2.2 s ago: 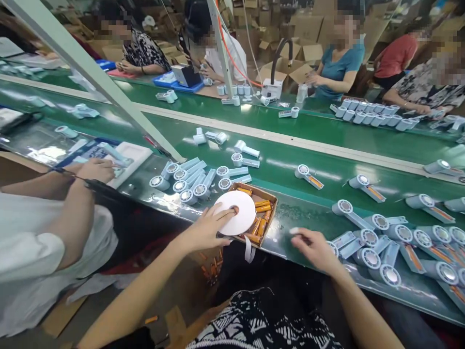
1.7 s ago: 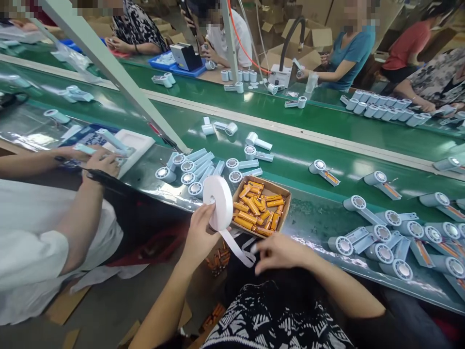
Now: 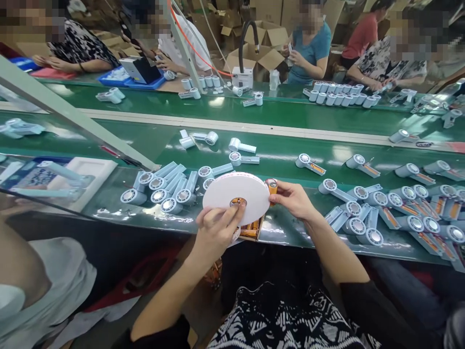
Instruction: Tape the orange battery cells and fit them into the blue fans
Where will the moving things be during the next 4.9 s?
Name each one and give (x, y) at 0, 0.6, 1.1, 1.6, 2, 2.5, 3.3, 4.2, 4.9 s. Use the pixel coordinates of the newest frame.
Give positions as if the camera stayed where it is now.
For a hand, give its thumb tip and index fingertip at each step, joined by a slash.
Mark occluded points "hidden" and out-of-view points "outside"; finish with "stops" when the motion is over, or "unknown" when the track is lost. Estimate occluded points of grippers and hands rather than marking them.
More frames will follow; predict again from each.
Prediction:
white tape roll: (236, 199) (247, 214) (221, 209) (221, 209) (221, 209) (221, 209) (213, 212) (205, 210) (225, 209)
orange battery cell: (272, 189) (347, 158) (355, 196) (292, 156) (274, 164) (286, 168) (305, 174) stops
orange battery cell: hidden hidden hidden hidden hidden hidden (247, 223) (248, 189) (250, 196)
light blue handheld fan: (242, 158) (242, 158) (255, 156) (263, 160) (265, 160) (271, 160) (297, 169) stops
left hand: (234, 224)/(246, 207) (248, 233)/(248, 213) (254, 160)/(252, 161) (257, 165)/(259, 168) (267, 161)/(267, 161) unknown
right hand: (267, 200)/(263, 188) (339, 163)/(342, 161) (354, 187)/(374, 189) (286, 154)/(291, 150) (268, 163)/(269, 162) (270, 164)/(270, 164) (242, 232)/(241, 225) (246, 191)/(248, 185) (253, 199)/(256, 197)

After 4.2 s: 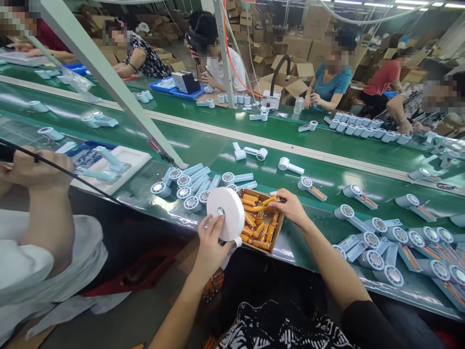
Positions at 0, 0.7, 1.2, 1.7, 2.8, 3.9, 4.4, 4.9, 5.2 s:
white tape roll: (225, 213) (244, 216) (252, 208) (259, 200) (245, 226) (245, 226) (235, 221) (230, 217) (227, 214)
orange battery cell: (270, 201) (280, 207) (295, 212) (326, 199) (389, 192) hidden (330, 185) stops
light blue handheld fan: (289, 166) (289, 166) (289, 166) (289, 166) (314, 171) (323, 175) (322, 181) stops
left hand: (226, 234)/(225, 214) (242, 233)/(251, 218) unknown
right hand: (267, 203)/(269, 196) (277, 211)/(277, 210) (274, 215)/(276, 209) (299, 207)/(297, 201) (368, 211)/(373, 204) unknown

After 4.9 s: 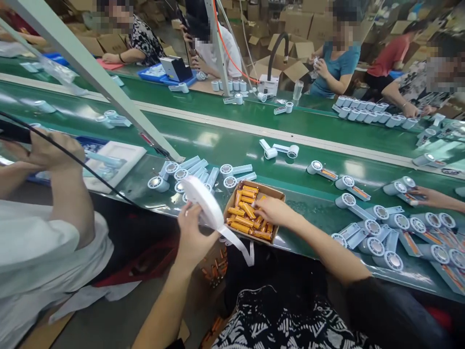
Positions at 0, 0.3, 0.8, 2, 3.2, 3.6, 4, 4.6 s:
white tape roll: (231, 210) (227, 207) (241, 208) (249, 215) (246, 207) stops
orange battery cell: hidden (261, 197) (284, 191) (414, 180) (339, 170) (329, 170) (320, 175) (334, 177)
light blue handheld fan: (268, 150) (268, 150) (268, 150) (268, 150) (310, 172) (311, 173) (313, 173) (317, 176)
right hand: (255, 219)/(254, 219) (260, 202)/(257, 198) (288, 193)/(291, 188) (398, 179)/(426, 168) (329, 177)/(332, 166) (323, 174)/(324, 170) (318, 178)/(317, 176) (332, 175)/(333, 178)

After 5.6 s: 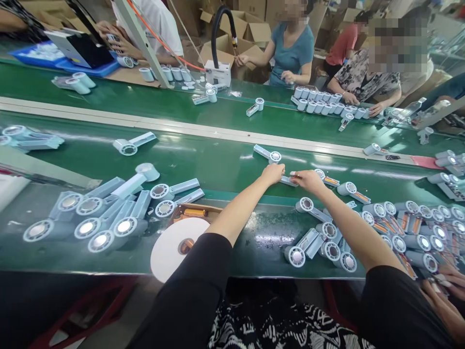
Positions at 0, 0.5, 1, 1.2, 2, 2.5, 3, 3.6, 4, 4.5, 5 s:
white tape roll: (180, 248) (180, 248) (180, 248) (180, 248) (167, 257) (135, 263) (183, 253) (183, 240) (195, 247) (237, 255) (177, 236)
orange battery cell: (294, 179) (294, 180) (298, 181) (296, 181) (334, 187) stops
orange battery cell: hidden hidden hidden hidden hidden (163, 256) hidden outside (262, 228) (371, 212) (351, 242)
light blue handheld fan: (283, 178) (289, 179) (292, 179) (291, 180) (324, 182) stops
left hand: (281, 174)/(282, 174) (285, 175)/(286, 175) (290, 175)/(291, 175) (289, 183)/(292, 177) (145, 285)/(152, 264) (158, 282)/(127, 272) (175, 279)/(183, 261) (177, 265)/(190, 247) (216, 268)/(201, 248) (224, 275)/(235, 255) (231, 194)/(228, 186)
right hand: (294, 179)/(294, 180) (289, 182)/(291, 183) (295, 181)/(295, 179) (299, 182)/(302, 176) outside/(179, 344) (212, 225)/(209, 221) (210, 250)/(216, 235) (217, 246)/(230, 218) (270, 207)/(288, 190) (340, 208)/(352, 199) (340, 242)/(354, 233)

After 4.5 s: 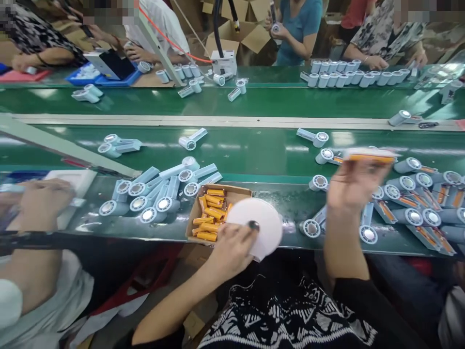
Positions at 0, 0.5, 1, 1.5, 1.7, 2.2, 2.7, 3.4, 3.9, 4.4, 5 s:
white tape roll: (254, 227) (203, 213) (203, 213) (203, 213) (203, 213) (203, 213) (203, 213) (192, 216) (189, 224) (184, 228) (200, 224)
orange battery cell: (369, 157) (361, 215) (357, 218) (343, 199) (336, 189) (287, 165) (302, 165) (327, 164) stops
orange battery cell: hidden hidden hidden hidden hidden hidden hidden hidden (215, 212) (206, 217) (219, 206)
light blue handheld fan: (314, 137) (314, 137) (322, 132) (279, 158) (276, 162) (278, 165) (279, 164) (307, 158) stops
left hand: (244, 243)/(252, 226) (244, 174)/(240, 169) (336, 137)/(319, 135) (278, 166)/(282, 163) (269, 172)/(274, 170) (282, 162)/(280, 158) (287, 162)/(284, 157) (202, 239)/(197, 217) (203, 245)/(193, 225) (198, 247)/(191, 228) (214, 241)/(210, 222)
right hand: (346, 169)/(361, 160) (355, 212)/(372, 203) (357, 214)/(366, 209) unknown

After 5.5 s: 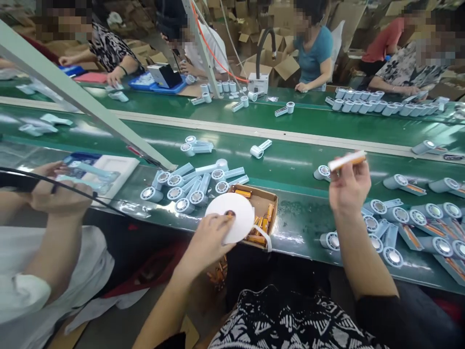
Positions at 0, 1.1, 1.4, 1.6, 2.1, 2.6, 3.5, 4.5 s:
white tape roll: (230, 217) (236, 207) (236, 207) (236, 207) (236, 207) (226, 215) (195, 222) (202, 241)
orange battery cell: (348, 162) (311, 159) (296, 151) (295, 158) (294, 164) (294, 173) stops
light blue handheld fan: (260, 149) (281, 162) (283, 164) (284, 163) (287, 162) (286, 169) stops
left hand: (235, 242)/(240, 221) (270, 173)/(275, 171) (277, 172)/(277, 171) (281, 171)/(281, 170) (297, 161)/(295, 156) (228, 233)/(228, 214) (216, 241)/(200, 224) (224, 249)/(213, 238)
right hand: (341, 164)/(348, 155) (308, 177)/(309, 168) (292, 163)/(293, 157) (292, 169)/(292, 165) (287, 174)/(286, 171) (271, 189)/(269, 189) (237, 267)/(233, 249) (236, 224)/(238, 221)

